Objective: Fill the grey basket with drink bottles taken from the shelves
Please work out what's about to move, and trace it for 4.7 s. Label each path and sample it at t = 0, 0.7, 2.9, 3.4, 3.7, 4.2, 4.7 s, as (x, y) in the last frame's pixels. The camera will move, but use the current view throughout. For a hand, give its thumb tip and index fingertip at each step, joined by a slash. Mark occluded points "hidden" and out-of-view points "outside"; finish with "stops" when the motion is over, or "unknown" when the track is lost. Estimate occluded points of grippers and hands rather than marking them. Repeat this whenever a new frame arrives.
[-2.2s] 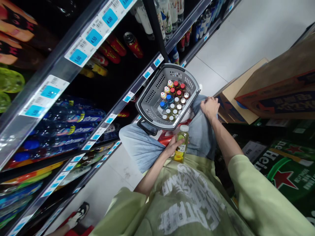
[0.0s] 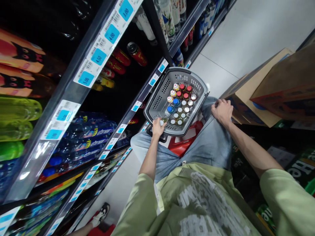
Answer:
yellow-label drink bottle with white cap: hidden hidden hidden hidden hidden (115, 97) (130, 118)
left hand: (166, 123)/(163, 119) (169, 118)/(167, 116) unknown

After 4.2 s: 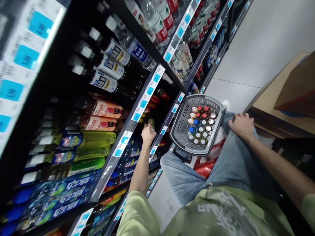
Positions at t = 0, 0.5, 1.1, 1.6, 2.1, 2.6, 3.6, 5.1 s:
yellow-label drink bottle with white cap: (151, 125) (160, 138) (248, 206) (242, 189) (246, 186) (252, 183) (251, 185) (231, 181)
left hand: (153, 132)/(152, 128) (153, 144)/(152, 142) (240, 202)/(239, 190) (242, 170)/(251, 163) (246, 167)/(250, 163) (249, 159)/(252, 160) (250, 165)/(254, 167) (231, 162)/(230, 159)

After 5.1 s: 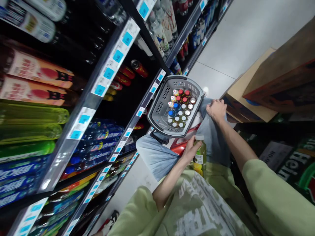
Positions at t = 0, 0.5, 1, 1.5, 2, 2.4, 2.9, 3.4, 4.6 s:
yellow-label drink bottle with white cap: (199, 157) (193, 156) (192, 156) (191, 156) (190, 157) (189, 157) (185, 158) (180, 152) (162, 121)
left hand: (202, 142)/(201, 139) (198, 141)/(194, 140) (196, 141)/(192, 137) (188, 142)/(190, 135) (194, 143)/(190, 138) (190, 140)/(187, 138) (183, 143)/(178, 145) (172, 136)/(171, 140) (160, 121)/(159, 118)

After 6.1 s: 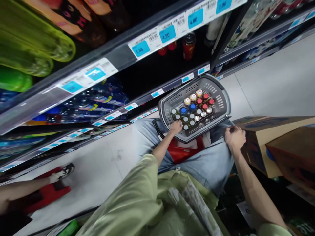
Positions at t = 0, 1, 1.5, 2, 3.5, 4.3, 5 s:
green-label winter melon tea bottle: (14, 80) (14, 80) (14, 80) outside (199, 184) (197, 175) (192, 171)
right hand: (229, 129)/(229, 128) (222, 133)/(222, 130) (219, 134)/(219, 128) (221, 131)/(220, 135) (229, 130)/(230, 129) (231, 129)/(232, 128) (231, 127)/(232, 127)

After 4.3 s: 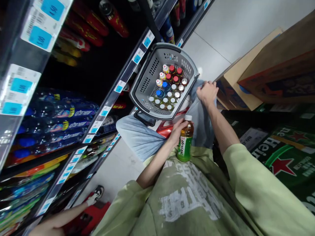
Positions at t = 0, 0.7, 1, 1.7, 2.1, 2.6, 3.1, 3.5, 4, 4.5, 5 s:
green-label winter melon tea bottle: (185, 140) (182, 139) (182, 139) (181, 138) (181, 141) (193, 153) (188, 148) (174, 131) (177, 128) (171, 124) (172, 128)
left hand: (189, 121)/(189, 120) (187, 125)/(178, 122) (188, 128)/(178, 122) (185, 130)/(180, 120) (177, 134)/(181, 120) (197, 141)/(201, 135) (194, 145)/(193, 136) (164, 121)/(176, 120) (170, 117)/(178, 119) (167, 118)/(177, 119) (164, 126)/(180, 117)

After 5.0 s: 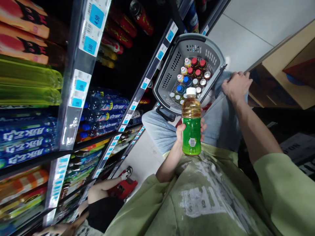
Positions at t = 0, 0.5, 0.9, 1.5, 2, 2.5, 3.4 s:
green-label winter melon tea bottle: (191, 123) (191, 123) (192, 123) (192, 122) (178, 111) (165, 92) (170, 87)
left hand: (184, 121)/(201, 113) (185, 121)/(199, 116) (185, 117)/(198, 114) (194, 124)/(198, 118) (186, 112)/(177, 105) (171, 94)/(163, 88) (173, 90)/(169, 84)

